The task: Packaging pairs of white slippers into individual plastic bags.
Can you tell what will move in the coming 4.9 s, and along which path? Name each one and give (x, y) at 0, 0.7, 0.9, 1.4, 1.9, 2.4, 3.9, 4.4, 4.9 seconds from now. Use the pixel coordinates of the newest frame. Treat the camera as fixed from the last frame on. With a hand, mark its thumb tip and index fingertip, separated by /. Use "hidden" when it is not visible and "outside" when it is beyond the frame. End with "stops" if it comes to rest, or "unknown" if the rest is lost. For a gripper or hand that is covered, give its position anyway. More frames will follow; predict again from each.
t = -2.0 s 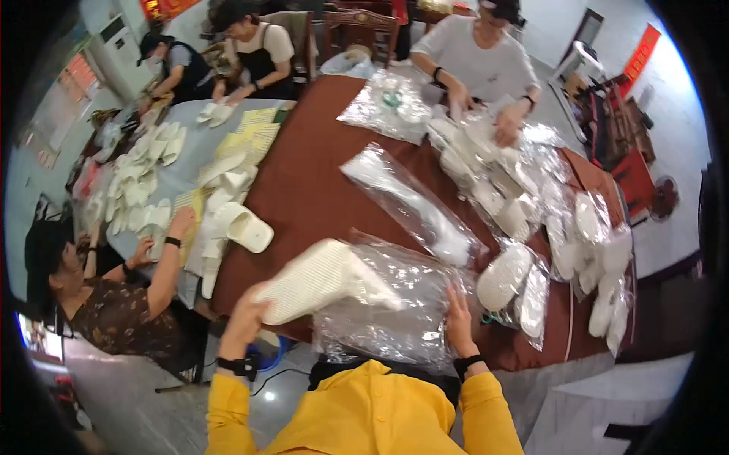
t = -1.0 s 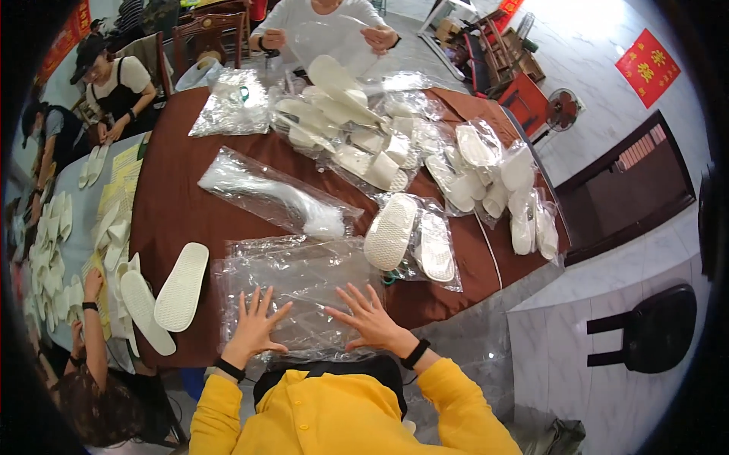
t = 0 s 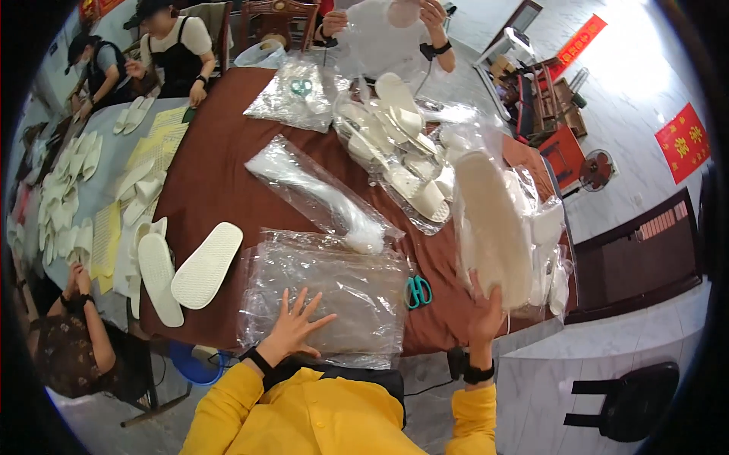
pair of white slippers: (185, 272) (185, 272) (185, 272) (185, 272) (185, 272) (185, 272) (185, 272) (146, 268) hidden
pair of white slippers: (493, 231) (310, 304) (312, 302) (324, 298) (340, 298) (334, 297) (268, 295) (204, 271) (200, 268)
clear plastic bag: (493, 227) (313, 304) (315, 302) (324, 299) stops
right hand: (494, 288)/(494, 270) (385, 309)/(383, 300) (362, 297)/(370, 290) (387, 296)/(389, 300) (394, 299)/(403, 290) (372, 307)/(379, 284) (362, 317)/(374, 289) (361, 316)/(373, 289) (354, 311)/(363, 286)

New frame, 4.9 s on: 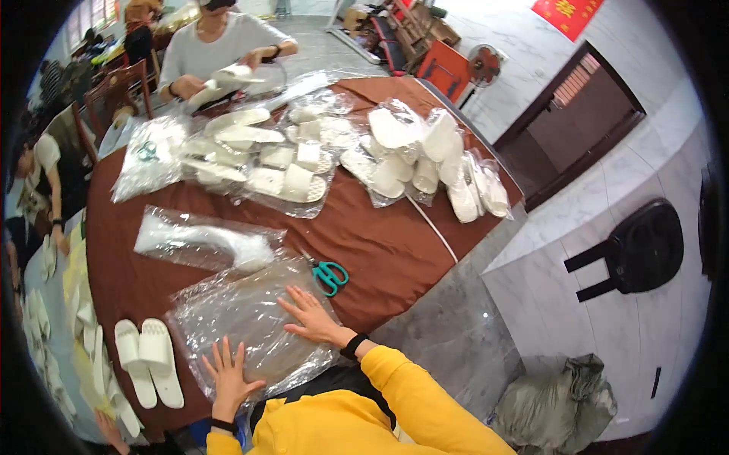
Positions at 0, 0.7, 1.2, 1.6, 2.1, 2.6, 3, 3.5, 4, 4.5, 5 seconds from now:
pair of white slippers: (481, 190) (481, 190) (481, 190) (481, 190) (481, 190) (439, 159) (433, 167) (368, 162) (252, 338) (257, 332) (254, 329)
clear plastic bag: (483, 191) (483, 191) (483, 191) (483, 191) (483, 191) (441, 158) (434, 167) (371, 159) (250, 341) (244, 341) (239, 337)
pair of white slippers: hidden (448, 189) (432, 187) (335, 262) stops
clear plastic bag: hidden (448, 191) (433, 187) (332, 261) stops
bagged pair of white slippers: hidden (422, 162) (425, 212) (390, 218) stops
left hand: (263, 387)/(238, 345) (238, 368)/(223, 355) (237, 370)/(214, 357) (235, 364)/(211, 351) (207, 374)/(191, 359) (245, 366)/(222, 360) (256, 365)/(232, 352) (266, 372)/(247, 346) (267, 376)/(259, 356) (209, 376)/(205, 357) (216, 341)/(208, 334)
right hand: (287, 325)/(280, 298) (485, 218)/(487, 226) (452, 221)/(452, 216) (364, 262)/(358, 243) (459, 214)/(465, 211) (439, 184)/(445, 181) (443, 188)/(452, 179) (451, 205)/(459, 172) (316, 337)/(313, 314) (324, 322)/(311, 303) (318, 323)/(307, 302)

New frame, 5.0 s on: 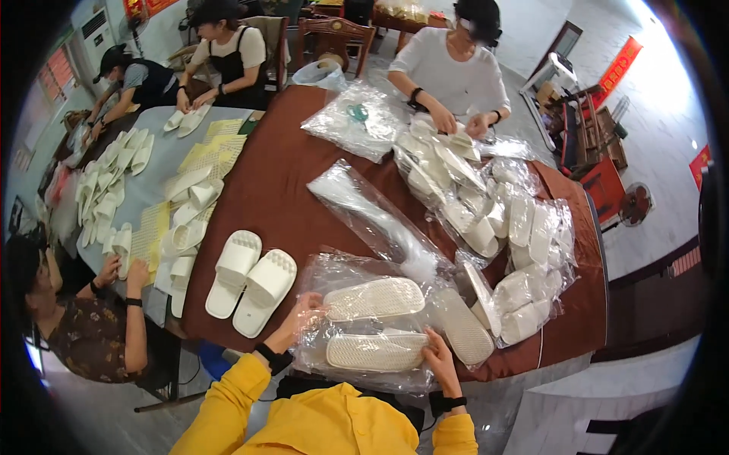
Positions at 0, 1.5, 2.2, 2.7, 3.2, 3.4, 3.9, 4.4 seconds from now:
pair of white slippers: (375, 325) (373, 328) (201, 277) (167, 329) stops
clear plastic bag: (364, 325) (327, 339) (341, 323) (318, 329) (342, 332) (344, 328) (350, 346) (345, 374)
stack of clear plastic bags: (362, 318) (362, 318) (362, 318) (352, 332) (358, 338) (351, 335) (347, 339) (366, 343)
left hand: (328, 310)/(319, 298) (362, 342)/(364, 335) (204, 334)/(207, 328) outside unknown
right hand: (423, 352)/(426, 331) (426, 343)/(436, 320) (425, 349)/(436, 321) (428, 350)/(437, 317) (445, 356)/(441, 321) (439, 361)/(441, 324) (419, 355)/(425, 317) (447, 343)/(445, 321)

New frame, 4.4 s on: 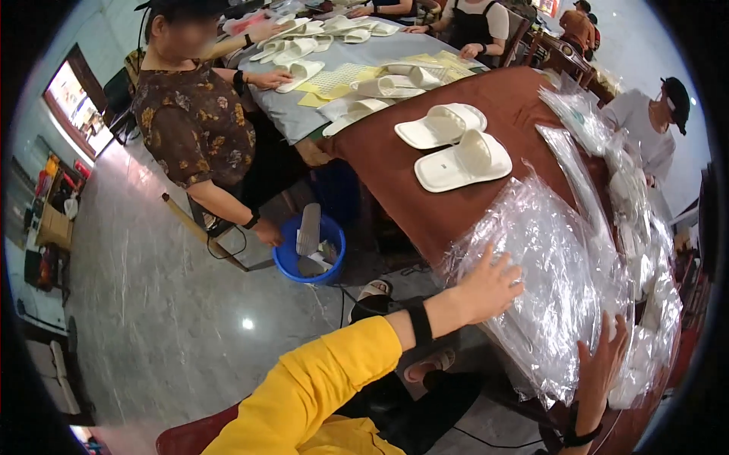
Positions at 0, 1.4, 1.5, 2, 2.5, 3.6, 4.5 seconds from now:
pair of white slippers: (310, 237) (319, 271) (319, 272) (290, 238) (236, 202) hidden hidden
stack of clear plastic bags: (538, 288) (534, 246) stops
left hand: (508, 306)/(520, 282) (311, 263)/(310, 260) (301, 264)/(299, 262) (264, 232)/(270, 230) (178, 128)/(189, 127) (518, 301)/(538, 266) (516, 309)/(536, 273)
right hand: (584, 354)/(611, 313) (531, 341)/(549, 302) (522, 339)/(540, 299) (525, 367)/(556, 327) (509, 346)/(536, 307) (520, 445)/(546, 419) (403, 442)/(405, 439)

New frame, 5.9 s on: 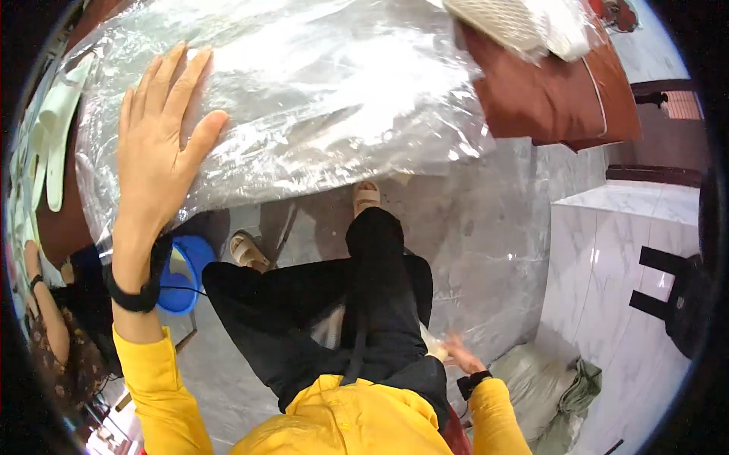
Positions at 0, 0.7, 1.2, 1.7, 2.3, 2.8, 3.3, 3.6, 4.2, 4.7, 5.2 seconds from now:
pair of white slippers: (501, 23) (501, 23) (501, 23) (501, 23) (501, 23) (501, 23) (501, 23) (501, 23) (474, 6) hidden hidden
clear plastic bag: (503, 25) (503, 25) (503, 25) (503, 25) (503, 25) (503, 25) (503, 25) (503, 25) outside hidden hidden
left hand: (216, 117)/(205, 58) (237, 129)/(207, 65) (281, 98)/(254, 43) (287, 133)/(257, 69) (299, 148)/(275, 67) (291, 174)/(264, 104) (274, 154)/(240, 97) (260, 166)/(228, 97) (263, 166)/(273, 89) (265, 147)/(274, 80) (279, 149)/(263, 78)
right hand: (443, 339)/(442, 336) (485, 379)/(482, 369) (470, 245)/(472, 219) (332, 251)/(308, 231) (230, 168)/(211, 151) (234, 155)/(217, 145) (372, 208)/(356, 187) (485, 250)/(463, 230) (535, 87)/(520, 45) unknown

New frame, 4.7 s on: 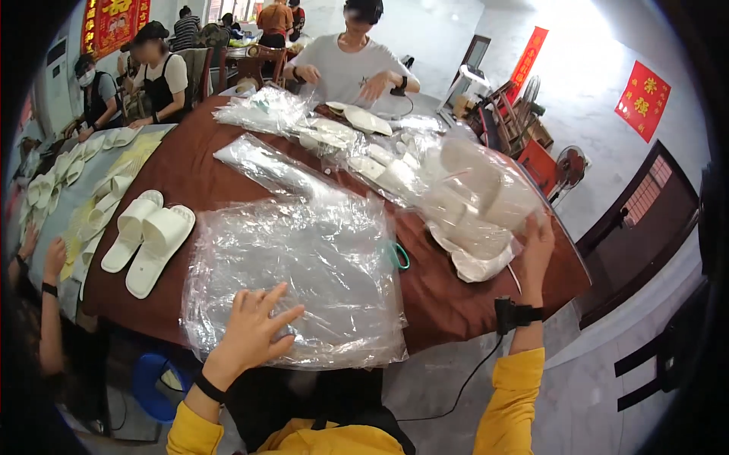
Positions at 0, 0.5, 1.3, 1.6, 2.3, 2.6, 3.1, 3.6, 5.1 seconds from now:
pair of white slippers: (481, 199) (377, 231) (307, 285) (307, 285) (307, 284) (303, 284) (305, 284) (302, 286) (178, 286)
clear plastic bag: (478, 196) (371, 217) (300, 286) (300, 286) (295, 285) (289, 285) (286, 285) (288, 287) (288, 292)
left hand: (290, 339)/(302, 311) (295, 342)/(292, 303) (213, 288)/(186, 246) (221, 306)/(220, 269) (201, 311)/(209, 314) (207, 290)/(201, 293) (238, 302)/(257, 282) (274, 310)/(288, 295) (168, 301)/(171, 295)
right hand: (533, 215)/(529, 208) (486, 180)/(474, 183) (373, 247)/(368, 236) (363, 283)/(361, 249) (366, 304)/(356, 275) (367, 305)/(362, 273) (369, 304)/(364, 273) (371, 305)/(364, 274) (350, 308)/(366, 272)

